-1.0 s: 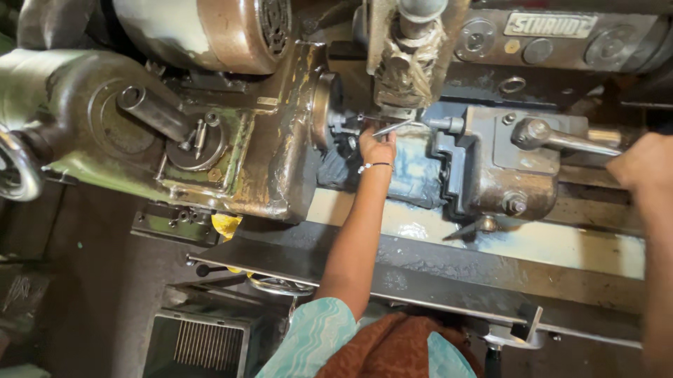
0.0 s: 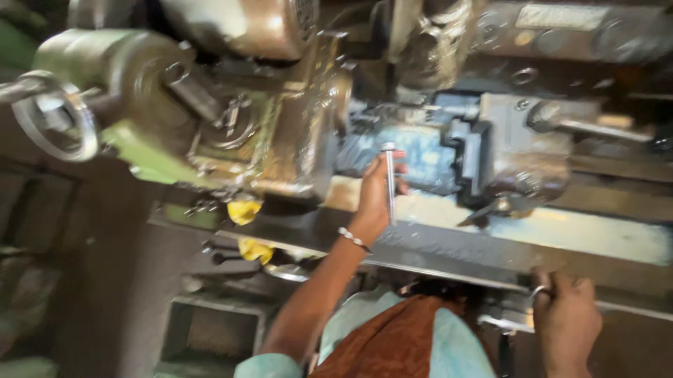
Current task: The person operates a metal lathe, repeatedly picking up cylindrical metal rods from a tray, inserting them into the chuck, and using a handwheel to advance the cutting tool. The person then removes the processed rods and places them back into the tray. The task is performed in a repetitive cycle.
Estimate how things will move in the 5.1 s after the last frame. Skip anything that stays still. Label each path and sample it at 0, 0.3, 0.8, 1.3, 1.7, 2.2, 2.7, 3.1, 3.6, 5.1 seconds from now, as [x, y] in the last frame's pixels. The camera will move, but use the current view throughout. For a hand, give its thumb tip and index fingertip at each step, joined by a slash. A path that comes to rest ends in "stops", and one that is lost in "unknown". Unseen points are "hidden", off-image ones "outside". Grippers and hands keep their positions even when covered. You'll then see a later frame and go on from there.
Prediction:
steel rod with round head: [390, 181] [389, 233] [372, 262] [375, 278] [369, 274] [356, 283] [215, 296] [344, 293] [355, 290] [168, 205]
flat metal snap gauge: [536, 283] [477, 270] [397, 285] [412, 276] [408, 278] [392, 312] [511, 267] [372, 297] [376, 303] hidden
left hand: [384, 158]/[400, 159] [378, 197]/[397, 209] [363, 225]/[386, 230] [366, 260]/[383, 247] [361, 259]/[376, 245] [356, 260]/[369, 273] [203, 260]/[221, 276] [334, 259]/[362, 263] [355, 267]/[378, 262] [197, 219]/[194, 199]
right hand: [544, 276]/[553, 287] [495, 256]/[480, 261] [378, 305]/[387, 282] [403, 285]/[402, 282] [404, 286]/[399, 282] [402, 310]/[385, 303] [518, 263]/[517, 254] [385, 290]/[374, 290] [380, 297]/[382, 293] [575, 296]/[596, 292]

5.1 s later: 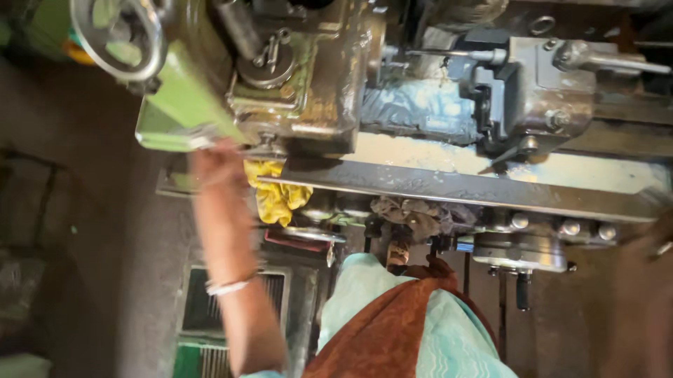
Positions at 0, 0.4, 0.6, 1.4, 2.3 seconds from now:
steel rod with round head: [216, 142] [263, 206] [258, 234] [270, 280] [273, 278]
left hand: [247, 156]/[239, 138] [228, 182]/[250, 195] [230, 209]/[245, 220] [251, 247]/[266, 261] [261, 246]/[273, 259]
right hand: [602, 220]/[621, 214] [579, 220]/[593, 215] [575, 244]/[584, 238] [447, 230]/[452, 221] [500, 261]/[499, 250]

